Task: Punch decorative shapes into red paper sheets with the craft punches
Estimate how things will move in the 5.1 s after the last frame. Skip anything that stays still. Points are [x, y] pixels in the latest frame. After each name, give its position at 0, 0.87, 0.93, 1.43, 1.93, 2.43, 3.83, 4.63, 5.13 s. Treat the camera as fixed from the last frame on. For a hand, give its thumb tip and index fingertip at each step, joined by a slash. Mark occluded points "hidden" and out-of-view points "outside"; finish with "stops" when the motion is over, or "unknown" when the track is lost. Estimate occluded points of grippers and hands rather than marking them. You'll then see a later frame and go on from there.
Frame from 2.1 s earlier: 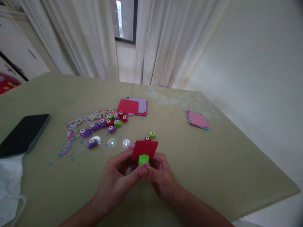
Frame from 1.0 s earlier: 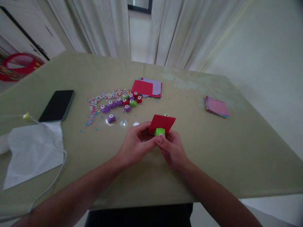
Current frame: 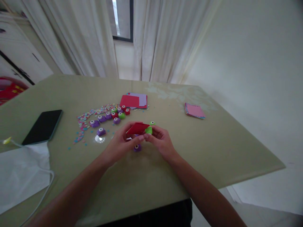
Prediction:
red paper sheet: [137, 129] [132, 126] [131, 126] [131, 123] [131, 122] [131, 123] [136, 128] [138, 127] [140, 128]
green craft punch: [149, 131] [161, 125] stops
purple craft punch: [101, 132] [101, 132] [101, 132] [101, 132] [126, 126] [150, 121] [144, 128] [145, 128] [146, 129]
left hand: [144, 137]/[142, 127] [134, 128]/[135, 130] [134, 128]/[135, 130] unknown
right hand: [142, 136]/[142, 130] [157, 125]/[159, 125] [156, 125]/[158, 126] [117, 131]/[116, 125] [98, 130]/[93, 120] [150, 120]/[148, 117] [142, 126]/[143, 125] [141, 130]/[140, 129] [142, 126]/[143, 132]

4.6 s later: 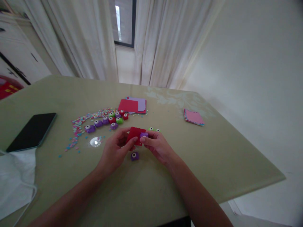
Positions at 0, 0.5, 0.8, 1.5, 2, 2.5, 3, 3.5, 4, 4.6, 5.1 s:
left hand: [138, 138]/[134, 130] [139, 138]/[135, 129] [139, 139]/[135, 130] [135, 134]/[140, 138] [133, 132]/[139, 140] [133, 133]/[136, 143] [134, 133]/[138, 141] [134, 133]/[138, 141] [134, 133]/[136, 143] [142, 140]/[142, 139] [142, 141]/[143, 139]
right hand: [139, 139]/[138, 136] [140, 134]/[141, 139] [138, 138]/[138, 140] [137, 136]/[138, 143] [136, 137]/[138, 145] [136, 138]/[138, 144] [136, 136]/[139, 144] [135, 137]/[138, 145] [135, 138]/[138, 145] [133, 140]/[133, 144] [133, 141]/[133, 144]

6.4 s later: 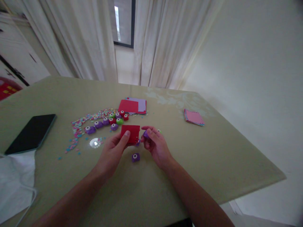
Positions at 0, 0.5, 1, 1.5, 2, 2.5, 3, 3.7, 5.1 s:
red paper sheet: [131, 134] [131, 135] [134, 137] [136, 136] [139, 138] [133, 132] [135, 131] [135, 128] [128, 129]
purple craft punch: [146, 134] [145, 135] [163, 125] [164, 128] stops
left hand: [131, 130]/[136, 132] [135, 134]/[135, 132] [137, 136]/[135, 132] [137, 134]/[134, 131] [135, 137]/[137, 127] [130, 130]/[130, 129] [131, 131]/[126, 125] [131, 131]/[120, 119] [128, 132]/[127, 130]
right hand: [147, 129]/[142, 130] [143, 135]/[140, 129] [162, 127]/[160, 121] [143, 133]/[142, 131] [144, 133]/[144, 135] [145, 133]/[146, 134] [145, 133]/[149, 135] [146, 132]/[148, 133] [136, 141]/[138, 142]

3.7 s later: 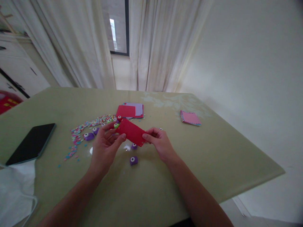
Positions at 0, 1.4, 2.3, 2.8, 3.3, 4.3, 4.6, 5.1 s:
red paper sheet: [131, 132] [125, 132] [129, 129] [128, 131] [126, 131] [126, 132] [124, 143] [135, 159]
left hand: [127, 135]/[117, 124] [125, 136]/[124, 134] [120, 133]/[116, 133] [124, 133]/[124, 131] [122, 131]/[122, 133] [118, 131]/[122, 131] [119, 131]/[121, 132] [131, 142]/[131, 143]
right hand: [142, 134]/[145, 135] [132, 144]/[135, 145] [145, 130]/[148, 130] [140, 134]/[142, 131] [141, 135]/[144, 132] [140, 137]/[144, 135] [138, 139]/[141, 138] [141, 138]/[143, 139]

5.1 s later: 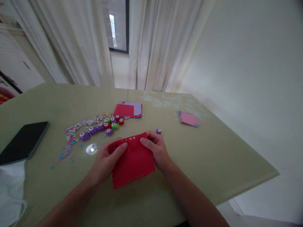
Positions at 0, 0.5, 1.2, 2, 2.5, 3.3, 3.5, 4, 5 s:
red paper sheet: [133, 161] [136, 157] [134, 162] [136, 157] [135, 159] [132, 150] [135, 137] [100, 116] [111, 121]
purple craft punch: [131, 162] [131, 162] [131, 162] [131, 162] [131, 162] [131, 162] [131, 162] [131, 150] [130, 147]
left hand: [128, 143]/[129, 144] [128, 146]/[129, 136] [128, 146]/[134, 140] [132, 146]/[134, 144] [130, 144]/[132, 144] [128, 138]/[127, 135] [129, 138]/[128, 139] [93, 122]/[97, 127] [98, 122]/[103, 132]
right hand: [140, 139]/[141, 140] [142, 141]/[143, 141] [135, 145]/[138, 144] [139, 141]/[137, 148] [137, 142]/[138, 145] [138, 137]/[139, 138] [149, 126]/[149, 126] [126, 150]/[126, 144] [125, 146]/[126, 141]

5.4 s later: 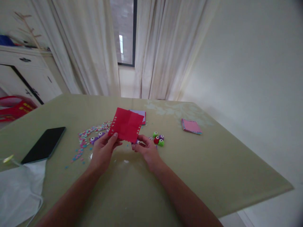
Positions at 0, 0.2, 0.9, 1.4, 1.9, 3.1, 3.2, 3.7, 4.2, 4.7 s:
red paper sheet: [126, 125] [117, 128] [125, 126] [129, 125] [132, 129] [135, 130] [134, 131] [136, 137] stops
left hand: [120, 133]/[118, 133] [122, 135]/[119, 134] [126, 136]/[125, 140] [129, 138]/[127, 140] [129, 138]/[128, 140] [131, 141]/[131, 141] [132, 142]/[131, 141] [133, 146]/[134, 144] [134, 143]/[133, 146] [134, 145]/[134, 146]
right hand: [131, 146]/[133, 138] [129, 147]/[134, 139] [128, 146]/[131, 143] [132, 142]/[133, 143] [135, 139]/[137, 141] [142, 133]/[140, 141] [141, 134]/[139, 141] [135, 138]/[136, 145] stops

